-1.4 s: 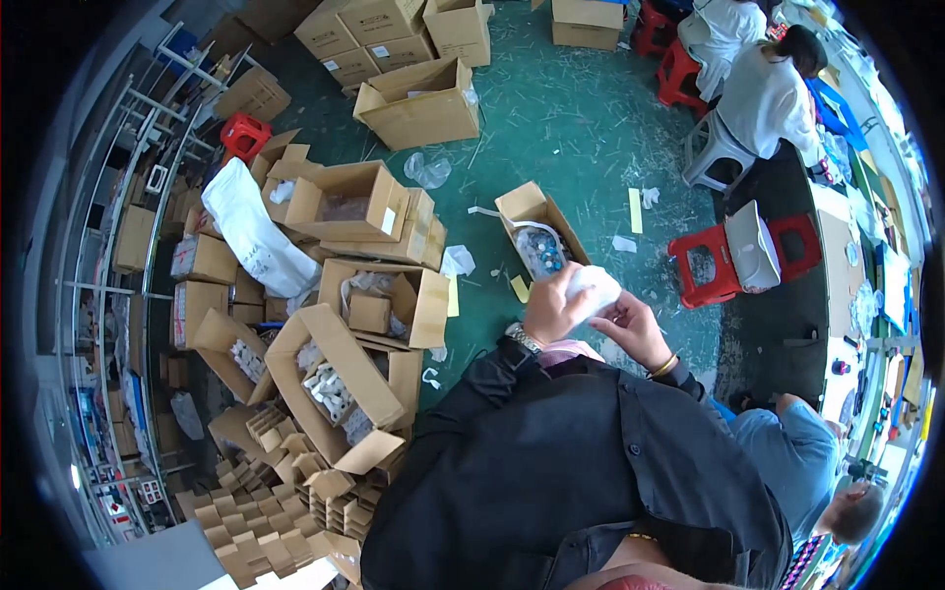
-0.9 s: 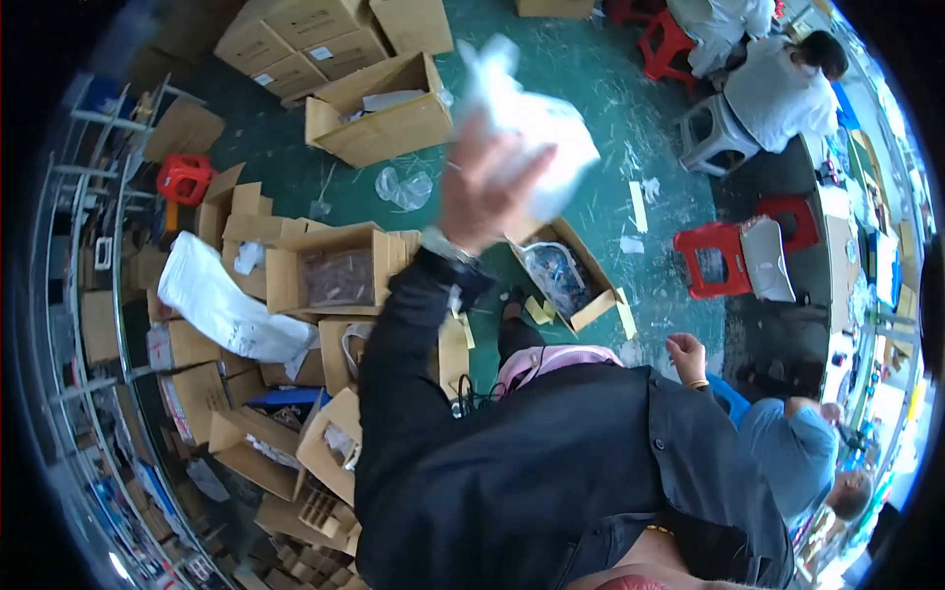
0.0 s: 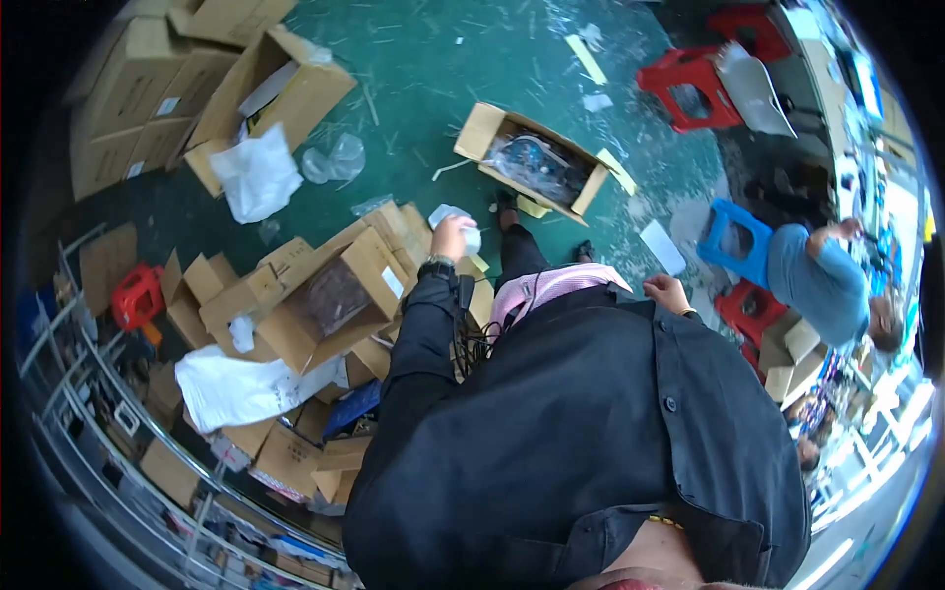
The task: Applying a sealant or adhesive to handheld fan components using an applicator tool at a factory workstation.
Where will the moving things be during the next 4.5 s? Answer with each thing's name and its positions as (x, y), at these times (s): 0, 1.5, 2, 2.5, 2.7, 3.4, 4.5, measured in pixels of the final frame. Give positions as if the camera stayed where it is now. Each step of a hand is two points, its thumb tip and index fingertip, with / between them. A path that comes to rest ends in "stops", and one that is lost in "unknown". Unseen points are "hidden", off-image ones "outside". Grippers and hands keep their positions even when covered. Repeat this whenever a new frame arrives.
white tissue: (455, 226) (441, 182) (465, 201) (497, 196) (496, 194) (608, 206) (397, 56)
white packing strap: (475, 159) (475, 159) (475, 159) (475, 159) (498, 146) hidden hidden
left hand: (452, 226)/(458, 218) (436, 171)/(438, 167) (458, 193)/(457, 191) (495, 175)/(494, 175) (492, 166)/(489, 162) (602, 213)/(606, 194) (411, 61)/(426, 54)
right hand: (640, 280)/(640, 281) (641, 314)/(640, 316) (638, 310)/(636, 313) (626, 336)/(626, 343) (622, 356)/(620, 362) (596, 227)/(591, 199) (423, 83)/(419, 65)

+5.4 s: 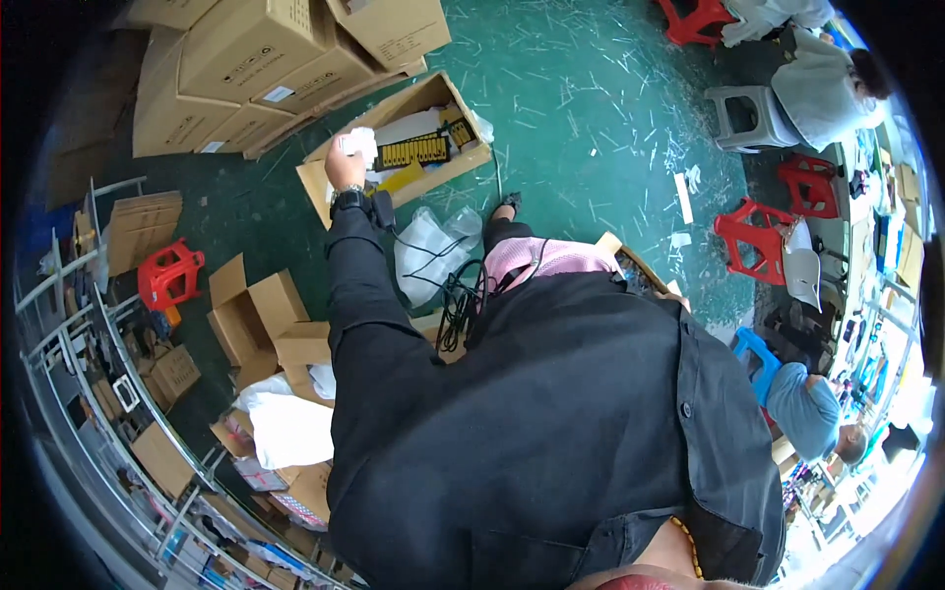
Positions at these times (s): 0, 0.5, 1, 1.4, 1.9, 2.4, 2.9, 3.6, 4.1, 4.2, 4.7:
left hand: (356, 150)/(348, 138) (359, 152)/(351, 137) (404, 132)/(393, 153) (486, 74)/(473, 84) (722, 107)/(706, 95) (810, 198)/(807, 205) (858, 217)/(855, 213) (873, 237)/(869, 231) (883, 226)/(878, 215) (885, 224)/(880, 214) (886, 206)/(880, 203)
right hand: (656, 292)/(659, 297) (636, 299)/(638, 303) (638, 308)/(639, 316) (628, 301)/(632, 310) (737, 210)/(740, 219) (847, 182)/(829, 168) (866, 206)/(859, 190) (875, 223)/(866, 217) (881, 213)/(873, 208) (883, 211)/(874, 207) (883, 194)/(874, 196)

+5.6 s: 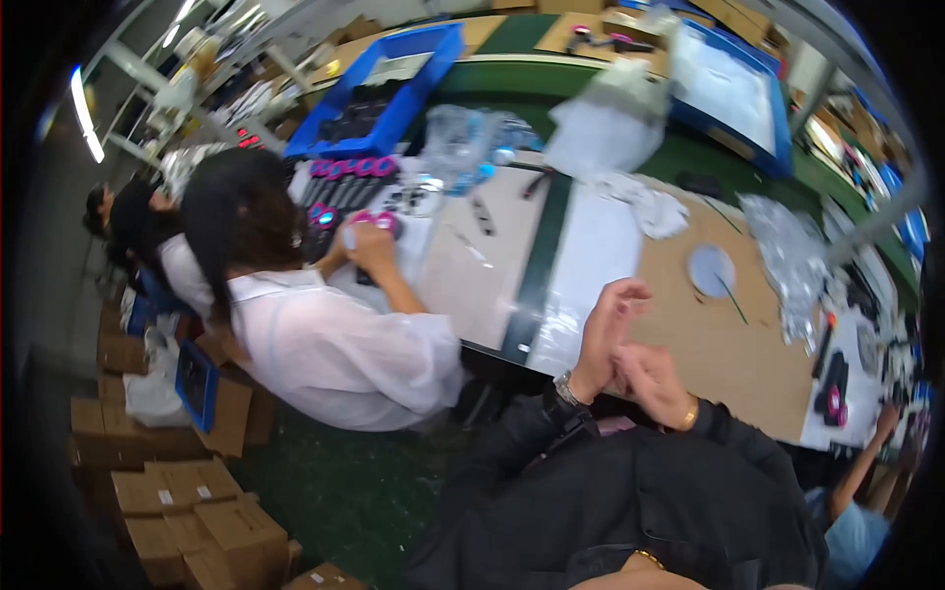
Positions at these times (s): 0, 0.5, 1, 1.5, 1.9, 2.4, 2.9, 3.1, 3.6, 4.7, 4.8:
black handheld fan with pink head: (831, 389) (831, 389) (824, 365) (821, 356) (699, 358) (660, 345) (662, 346) (661, 341) stops
black handheld fan with pink head: (842, 392) (842, 392) (835, 380) (834, 364) (700, 394) (679, 369) (687, 359) stops
green applicator stick: (731, 298) (731, 298) (731, 298) (731, 298) (731, 298) (731, 298) (731, 298) (731, 298) (731, 298) (731, 265) (731, 265)
left hand: (624, 307)/(640, 304) (751, 398)/(748, 413) (695, 348)/(683, 367) (700, 368)/(691, 379) (658, 352)/(660, 348) (626, 372)/(639, 349) (663, 405)/(677, 353) (667, 414)/(691, 359) (668, 407)/(697, 361) (695, 344)/(703, 329) (695, 344)/(703, 329)
right hand: (616, 352)/(614, 355) (815, 372)/(817, 377) (828, 352)/(835, 366) (818, 350)/(830, 350) (698, 409)/(695, 384) (672, 387)/(665, 376) (693, 378)/(680, 364) (727, 348)/(723, 331) (755, 308)/(759, 295) (739, 272)/(743, 271) (739, 272)/(743, 270)

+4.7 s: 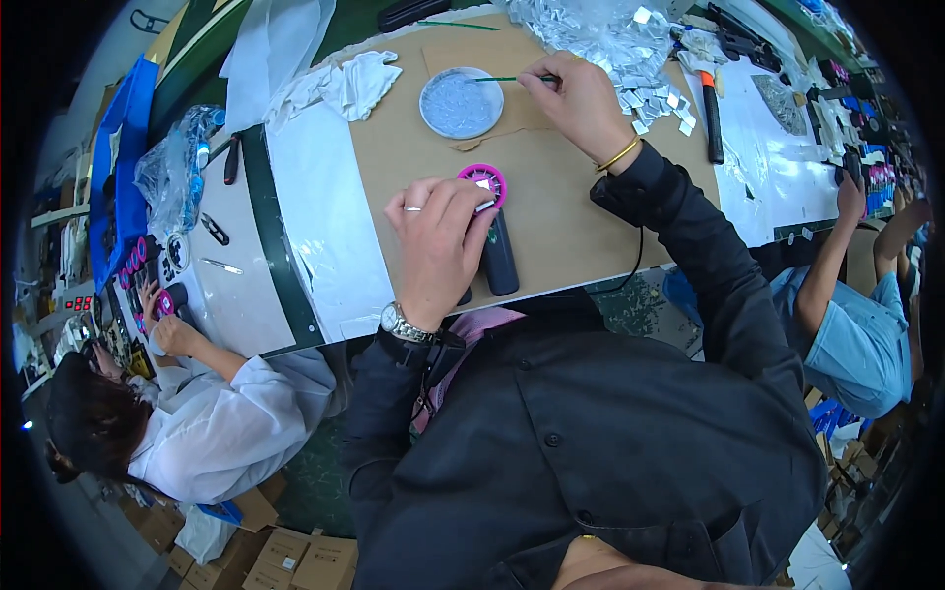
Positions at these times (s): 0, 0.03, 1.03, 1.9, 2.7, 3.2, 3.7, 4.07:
green applicator stick: (506, 78) (506, 78) (527, 81) (523, 97) (549, 90) (533, 113) (522, 109) (560, 79)
round dish of gray paste: (461, 102) (461, 102) (461, 102) (502, 96) (491, 105) (482, 112) (469, 120) (501, 102)
right hand: (525, 80)/(535, 74) (525, 80)/(535, 74) (545, 85)/(552, 80) (542, 93)/(545, 91) (563, 86)/(566, 82) (548, 102)/(551, 99) (539, 102)/(543, 99) (573, 76)/(579, 73)

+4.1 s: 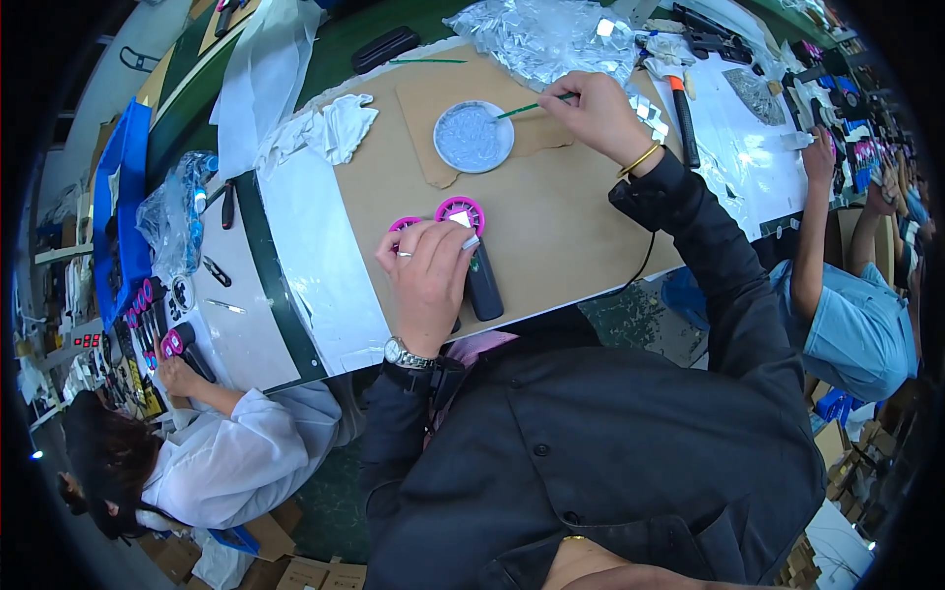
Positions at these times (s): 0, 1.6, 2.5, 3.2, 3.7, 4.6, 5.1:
green applicator stick: (529, 106) (505, 112) (490, 115) (520, 99) (531, 123) (487, 227) (500, 227)
right hand: (541, 101)/(548, 96) (524, 111)/(529, 107) (508, 108)/(510, 113) (557, 100)/(549, 103) (585, 127)/(567, 131) (555, 247)/(523, 233) (561, 237)/(537, 221)

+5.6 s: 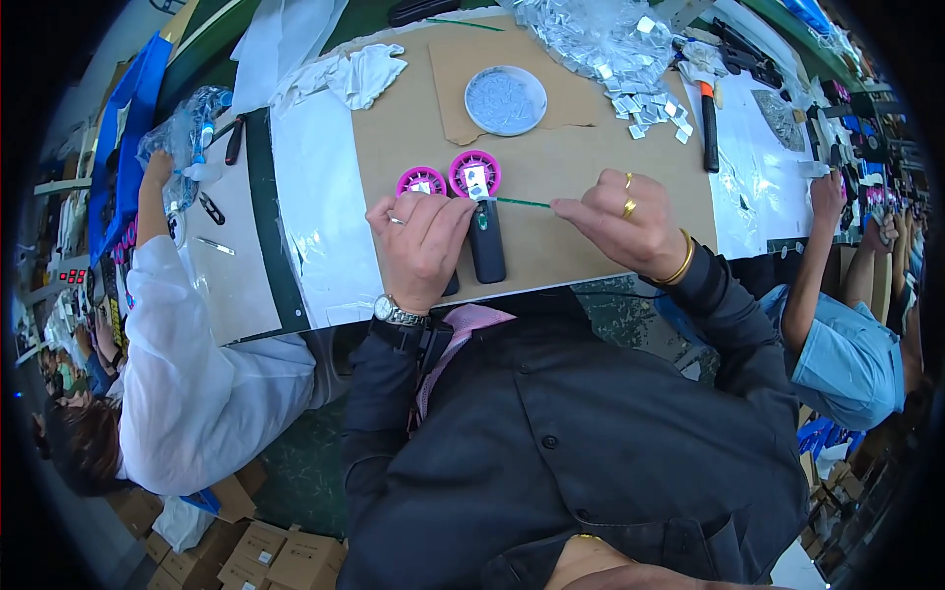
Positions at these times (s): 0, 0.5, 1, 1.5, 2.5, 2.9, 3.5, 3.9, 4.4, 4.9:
green applicator stick: (520, 202) (564, 98) (571, 80) (553, 85) (566, 95) (553, 101) (551, 66) (553, 77) (537, 74) (487, 188)
left hand: (468, 211)/(467, 203) (434, 209)/(403, 175) (440, 214)/(413, 174) unknown
right hand: (574, 213)/(566, 202) (587, 94)/(592, 93) (590, 76)/(599, 76) (578, 88)/(580, 89) (579, 73)/(588, 78) (571, 82)/(575, 90) (586, 73)/(597, 85) (589, 80)/(595, 91) (584, 81)/(579, 91) (518, 193)/(508, 179)

